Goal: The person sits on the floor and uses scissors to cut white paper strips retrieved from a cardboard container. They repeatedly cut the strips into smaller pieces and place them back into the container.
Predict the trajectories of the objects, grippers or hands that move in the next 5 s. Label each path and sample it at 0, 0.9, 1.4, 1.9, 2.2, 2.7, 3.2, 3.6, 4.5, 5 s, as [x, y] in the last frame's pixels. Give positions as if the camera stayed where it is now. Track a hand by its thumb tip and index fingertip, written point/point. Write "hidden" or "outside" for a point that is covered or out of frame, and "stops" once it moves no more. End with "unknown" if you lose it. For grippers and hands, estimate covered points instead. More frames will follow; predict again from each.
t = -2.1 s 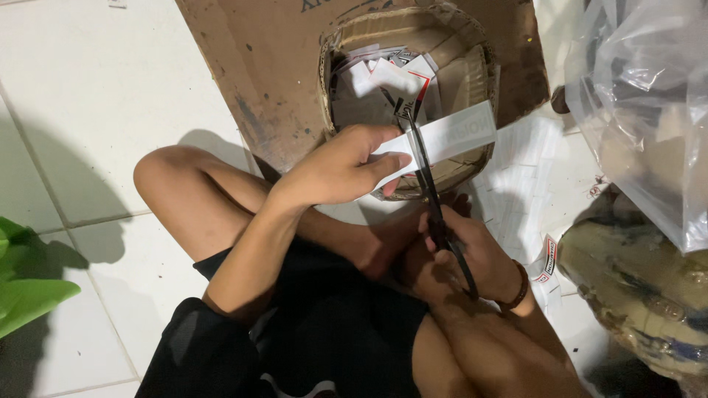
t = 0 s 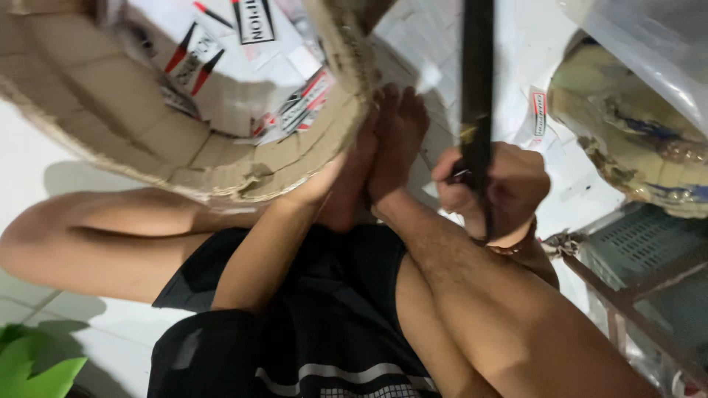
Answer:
large black scissors: [476, 116] [476, 117] [430, 111] [410, 106] [359, 135] [362, 145] stops
white Champion sticker strip: hidden [371, 136] [155, 253] [152, 200] [149, 133] [201, 108] [241, 84] [274, 105] [274, 103] [267, 112]
left hand: [368, 122]/[367, 83] [366, 170]/[365, 156] [173, 250]/[198, 238] unknown
right hand: [457, 177]/[442, 176] [444, 194]/[445, 173] [426, 186]/[427, 169] [407, 183]/[406, 171] [377, 208]/[377, 192] [380, 219]/[369, 186] [381, 226]/[371, 190] [387, 235]/[374, 195] [372, 222]/[376, 198] [373, 215]/[387, 201]

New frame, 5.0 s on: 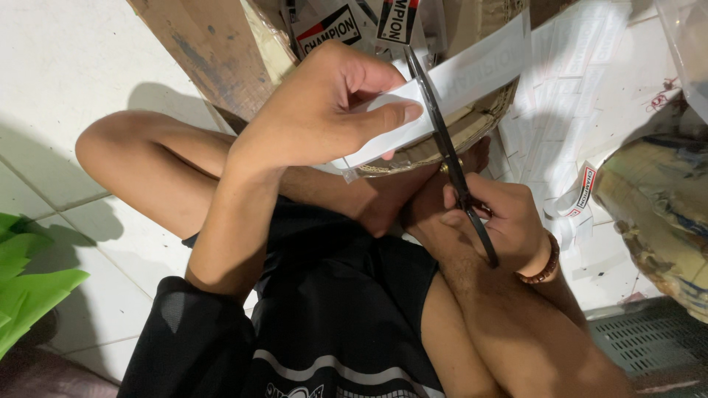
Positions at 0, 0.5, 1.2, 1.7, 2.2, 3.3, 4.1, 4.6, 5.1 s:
large black scissors: [451, 164] [482, 156] [526, 134] [457, 172] [427, 191] [427, 197] [445, 189] [552, 160] [469, 170]
white Champion sticker strip: [426, 102] [431, 206] [359, 158] [374, 96] [391, 140] [353, 187] [373, 202] [434, 228] [360, 112]
left hand: [421, 114]/[386, 152] [440, 214]/[427, 194] [353, 205]/[365, 223] [361, 134]/[375, 161] [388, 163]/[388, 195] [394, 182]/[384, 218] [402, 211]/[403, 234] [405, 253]/[394, 268] [332, 153]/[341, 185]
right hand: [448, 223]/[455, 218] [462, 218]/[465, 218] [495, 194]/[484, 202] [471, 250]/[435, 216] [448, 268]/[429, 230] [439, 258]/[443, 239] [451, 250]/[452, 238] [489, 208]/[487, 227] [481, 263]/[434, 205]

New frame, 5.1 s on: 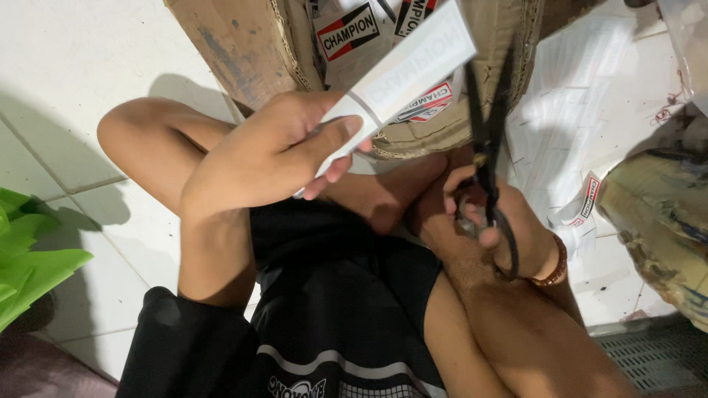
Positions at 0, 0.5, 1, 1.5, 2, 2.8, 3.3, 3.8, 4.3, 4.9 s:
large black scissors: [485, 160] [441, 182] [441, 182] [442, 186] [469, 177] [529, 147] [528, 149] [512, 153] [529, 142] [496, 140]
white Champion sticker strip: [387, 91] [429, 130] [427, 131] [396, 156] [402, 182] [409, 215] [410, 215] [418, 213] [402, 207] [326, 114]
left hand: [358, 129]/[363, 162] [401, 155]/[383, 184] [408, 157]/[405, 187] [412, 160]/[400, 197] [414, 193]/[403, 204] [391, 222]/[382, 235] [399, 240]/[396, 226] [422, 228]/[399, 241] [390, 223]/[377, 240] [330, 111]/[346, 131]
right hand: [495, 247]/[447, 196] [456, 259]/[433, 217] [457, 258]/[439, 216] [455, 256]/[451, 226] [465, 236]/[462, 225] [476, 200]/[479, 216] [473, 202]/[473, 214] [464, 202]/[464, 215] [473, 194]/[474, 204] [502, 223]/[452, 188]

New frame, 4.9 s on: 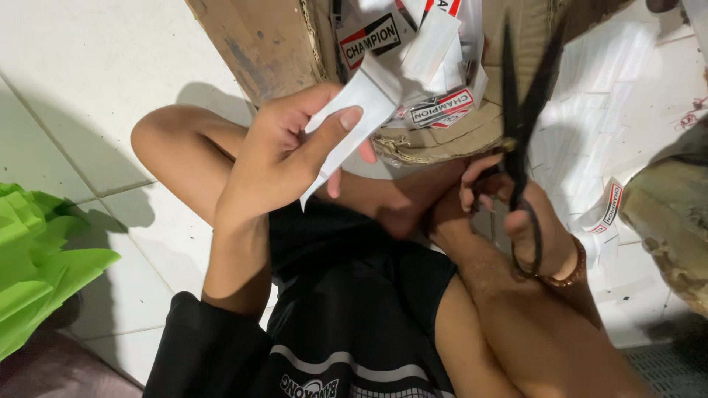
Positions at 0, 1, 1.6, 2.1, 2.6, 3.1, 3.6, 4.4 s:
large black scissors: [515, 146] [463, 177] [465, 177] [464, 178] [464, 178] [498, 165] [567, 129] [454, 184]
white Champion sticker strip: [352, 122] [434, 115] [432, 119] [420, 123] [400, 138] [452, 200] [427, 129] [442, 124]
left hand: [357, 119]/[370, 138] [423, 136]/[398, 166] [425, 139]/[403, 167] [421, 140]/[408, 164] [420, 139]/[398, 168] [455, 190]/[435, 213] [396, 168]/[382, 191] [425, 151]/[401, 187]
right hand: [523, 228]/[471, 193] [480, 254]/[451, 214] [476, 246]/[459, 218] [465, 235]/[457, 209] [466, 234]/[465, 222] [482, 221]/[494, 227] [537, 203]/[509, 188] [467, 257]/[444, 212]

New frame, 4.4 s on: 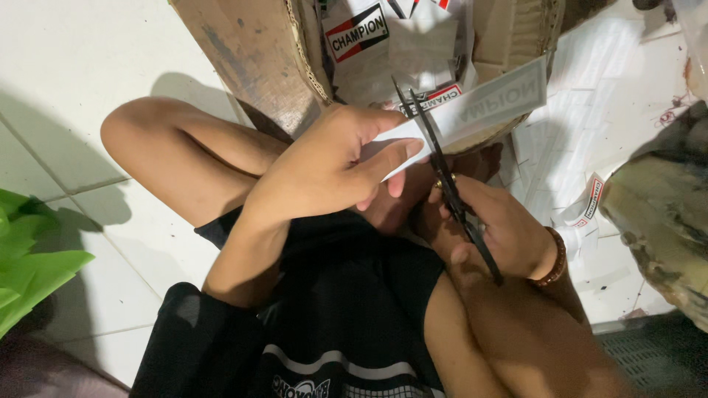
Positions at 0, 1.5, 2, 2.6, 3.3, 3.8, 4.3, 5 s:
large black scissors: [446, 182] [472, 172] [651, 189] [638, 215] [636, 199] [528, 172] [526, 155] [491, 162]
white Champion sticker strip: [437, 124] [397, 146] hidden hidden hidden hidden hidden hidden
white Champion sticker strip: hidden hidden hidden hidden [373, 215] [286, 132] [453, 194] [404, 76]
left hand: [419, 152]/[394, 188] [425, 145]/[420, 159] [496, 211]/[491, 204] [531, 81]/[524, 65] [209, 209]/[244, 206] [250, 88]/[274, 100] [471, 205]/[455, 178] [371, 117]/[380, 160]
right hand: [460, 258]/[435, 211] [471, 233]/[468, 221] [581, 236]/[562, 217] [577, 250]/[560, 232] [581, 245]/[552, 224] [508, 230]/[494, 215] [479, 206]/[488, 237] [492, 243]/[452, 202]

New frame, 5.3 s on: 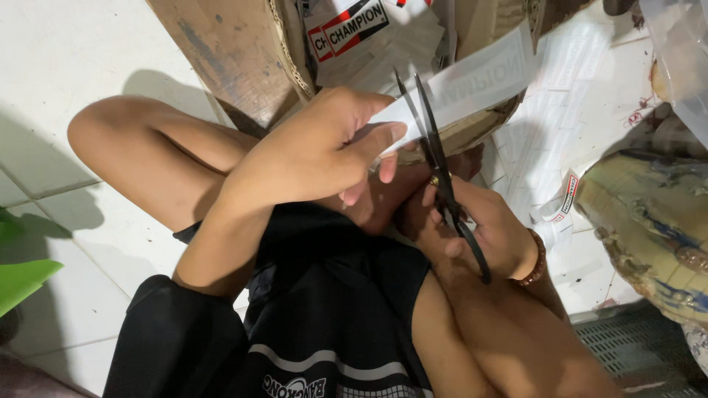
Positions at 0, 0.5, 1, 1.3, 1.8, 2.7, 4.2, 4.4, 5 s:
large black scissors: [441, 177] [442, 178] [441, 179] [441, 180] [490, 165] [435, 193] [437, 190] [438, 188] [459, 194]
white Champion sticker strip: [434, 102] [432, 110] [425, 117] [391, 143] [433, 208] [400, 119] [381, 163] [380, 162] [423, 223]
left hand: [406, 135]/[381, 180] [418, 141]/[390, 190] [419, 146]/[395, 188] [420, 151]/[397, 192] [431, 235]/[428, 238] [383, 157]/[370, 199] [410, 171]/[401, 198] [409, 173]/[403, 197] [411, 245]/[395, 266]
right hand: [457, 254]/[429, 213] [455, 255]/[431, 213] [449, 245]/[438, 219] [446, 243]/[443, 223] [470, 230]/[462, 221] [452, 276]/[422, 220] [442, 247]/[442, 229] [442, 246]/[444, 233] [444, 235]/[444, 239]

